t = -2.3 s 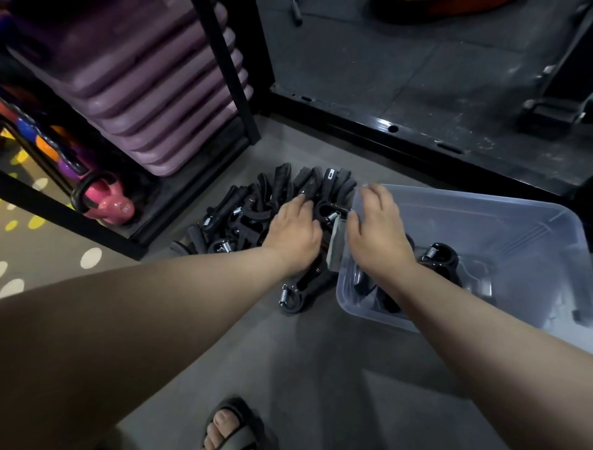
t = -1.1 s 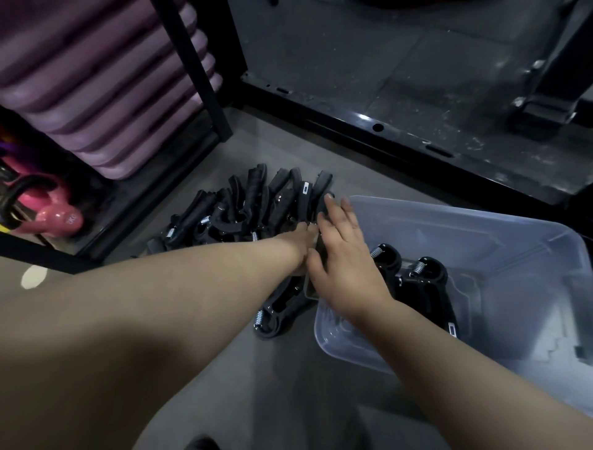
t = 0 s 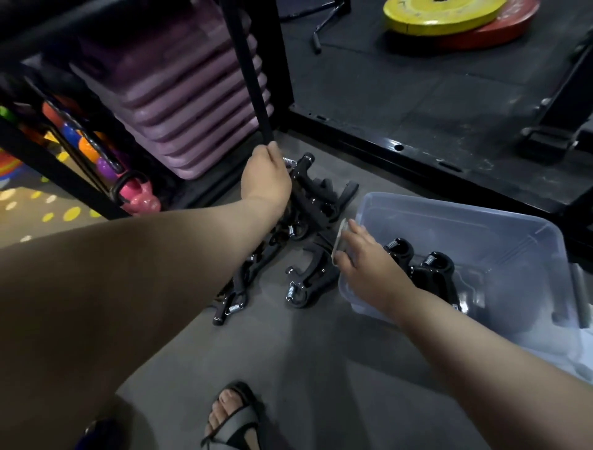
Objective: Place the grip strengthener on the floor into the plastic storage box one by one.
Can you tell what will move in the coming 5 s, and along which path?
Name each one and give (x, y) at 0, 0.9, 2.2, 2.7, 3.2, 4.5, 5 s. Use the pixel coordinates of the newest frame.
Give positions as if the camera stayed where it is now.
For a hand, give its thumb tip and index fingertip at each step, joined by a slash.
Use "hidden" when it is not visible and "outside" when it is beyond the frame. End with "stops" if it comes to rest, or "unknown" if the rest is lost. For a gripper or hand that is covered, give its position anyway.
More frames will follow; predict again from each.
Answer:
black grip strengthener: (309, 192) (408, 258) (442, 284) (437, 284) (434, 282) (437, 279) (437, 279)
black grip strengthener: (310, 278) (310, 278) (310, 278) (310, 278) (310, 278) (311, 282) (306, 308)
left hand: (271, 141)/(275, 156) (394, 241)/(396, 248) (370, 244)/(373, 213) (367, 251)/(372, 217) (366, 248)/(371, 216) (287, 284)/(304, 265) (292, 292)/(306, 279)
right hand: (338, 251)/(341, 227) (426, 235)/(402, 246) (447, 275)/(448, 282) (444, 283)/(447, 289) (448, 286)/(447, 290) (332, 240)/(342, 211) (332, 240)/(340, 210)

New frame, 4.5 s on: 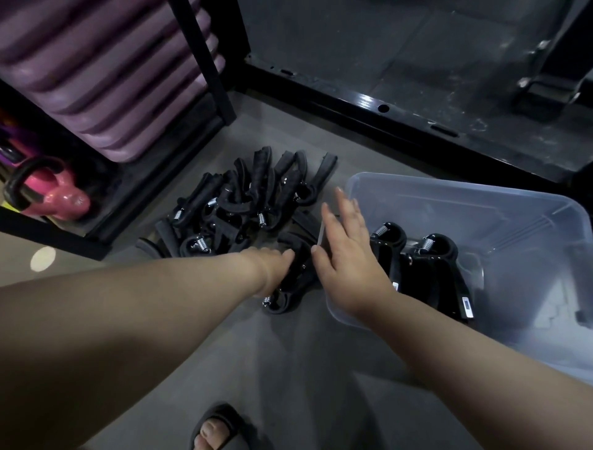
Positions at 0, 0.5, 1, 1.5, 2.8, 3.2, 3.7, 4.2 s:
black grip strengthener: (290, 283) (287, 316) (277, 328) (294, 261) (393, 253) (376, 259) stops
left hand: (262, 289)/(280, 262) (269, 299)/(284, 279) (265, 294)/(276, 288) (283, 257)/(272, 253) (342, 248)/(348, 231) (343, 243)/(349, 220) (345, 249)/(349, 221) (347, 249)/(350, 216)
right hand: (315, 243)/(324, 202) (315, 242)/(322, 201) (315, 242)/(322, 200) (314, 242)/(323, 201) (417, 271)/(421, 274) (399, 267)/(402, 280) (392, 277)/(404, 268) (392, 276)/(407, 265)

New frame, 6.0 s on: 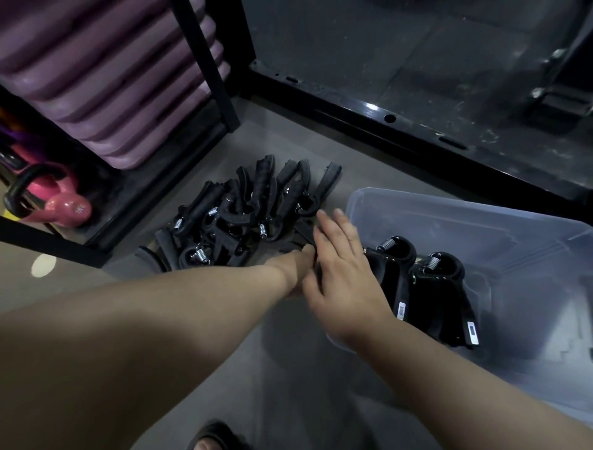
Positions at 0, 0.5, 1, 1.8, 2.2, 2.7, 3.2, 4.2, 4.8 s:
black grip strengthener: hidden (309, 243) (281, 243) (419, 282) (469, 291) (447, 296) (445, 295) (452, 295) (452, 295)
black grip strengthener: (232, 225) (232, 225) (232, 225) (232, 225) (232, 225) (232, 225) (232, 225) (232, 225) (233, 205)
right hand: (309, 265)/(317, 222) (310, 265)/(317, 219) (315, 300)/(323, 247) (444, 273)/(447, 273) (486, 300)/(484, 301) (463, 300)/(461, 303) (469, 306)/(464, 293) (364, 248)/(372, 212) (320, 258)/(320, 219)

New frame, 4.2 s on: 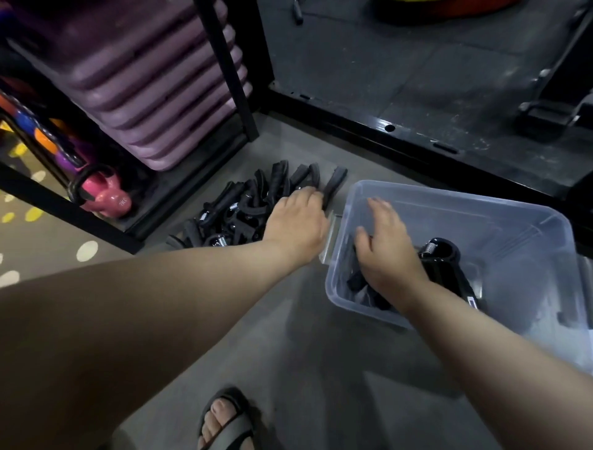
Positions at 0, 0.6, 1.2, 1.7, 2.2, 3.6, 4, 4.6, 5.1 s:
black grip strengthener: (248, 218) (252, 199) (282, 221) (289, 223) (313, 232) (397, 243) (395, 246) (392, 250) (380, 261)
left hand: (321, 211)/(318, 193) (274, 224)/(270, 203) (290, 204)/(282, 201) (285, 187)/(294, 203) (307, 194)/(306, 215) (357, 246)/(356, 238) (359, 256)/(375, 239) (340, 244)/(352, 211) (343, 241)/(355, 212)
right hand: (362, 227)/(369, 198) (325, 236)/(326, 205) (324, 235)/(325, 207) (326, 245)/(325, 217) (332, 261)/(325, 233) (426, 245)/(400, 250) unknown

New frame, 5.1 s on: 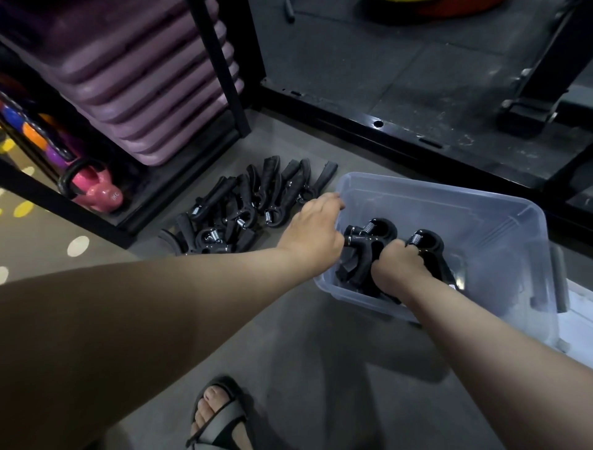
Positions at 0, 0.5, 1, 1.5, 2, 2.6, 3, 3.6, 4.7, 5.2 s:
black grip strengthener: (245, 208) (245, 208) (245, 208) (245, 208) (245, 208) (245, 208) (239, 204) (244, 195) (293, 216) (360, 248)
left hand: (330, 229)/(343, 202) (330, 229)/(342, 203) (331, 229)/(342, 202) (332, 228)/(341, 202) (300, 218)/(301, 203) (269, 229)/(257, 211) (258, 226)/(253, 210) (260, 217)/(262, 213) (255, 187)/(266, 186) (336, 208)/(342, 224)
right hand: (383, 260)/(397, 249) (379, 249)/(398, 251) (377, 259)/(395, 252) (381, 258)/(396, 255) (333, 220)/(347, 193) (312, 220)/(320, 192) (312, 220)/(317, 192) (311, 222)/(316, 192) (334, 238)/(343, 207) (378, 250)/(377, 244)

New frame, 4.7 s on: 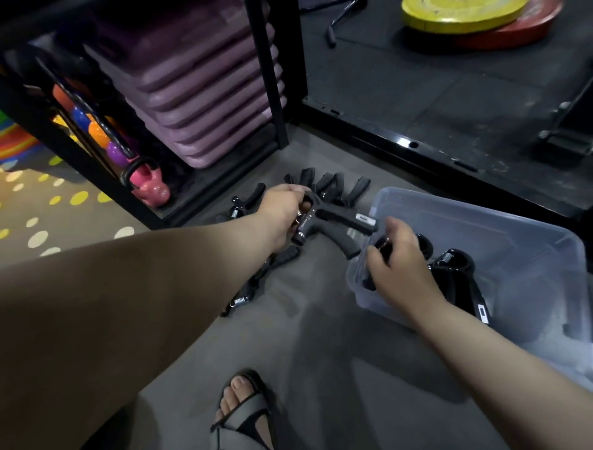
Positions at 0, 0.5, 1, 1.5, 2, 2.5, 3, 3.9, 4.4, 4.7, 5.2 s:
black grip strengthener: (329, 223) (399, 261) (471, 281) (459, 283) (456, 279) (450, 277) (453, 279) (458, 275) stops
left hand: (300, 192)/(311, 192) (376, 217)/(381, 232) (373, 259)/(385, 238) (367, 264)/(380, 246) (367, 266)/(380, 249) (367, 265)/(379, 250) (367, 266)/(378, 251) (359, 259)/(368, 226) (325, 232)/(322, 215) (312, 202)/(310, 204) (324, 221)/(315, 209)
right hand: (372, 244)/(382, 216) (415, 258)/(413, 253) (493, 283)/(499, 289) (483, 285)/(487, 291) (482, 281)/(482, 283) (462, 282)/(475, 276) (474, 298)/(474, 282) (389, 256)/(386, 237) (357, 217)/(363, 192) (343, 225)/(355, 195) (344, 230)/(353, 201)

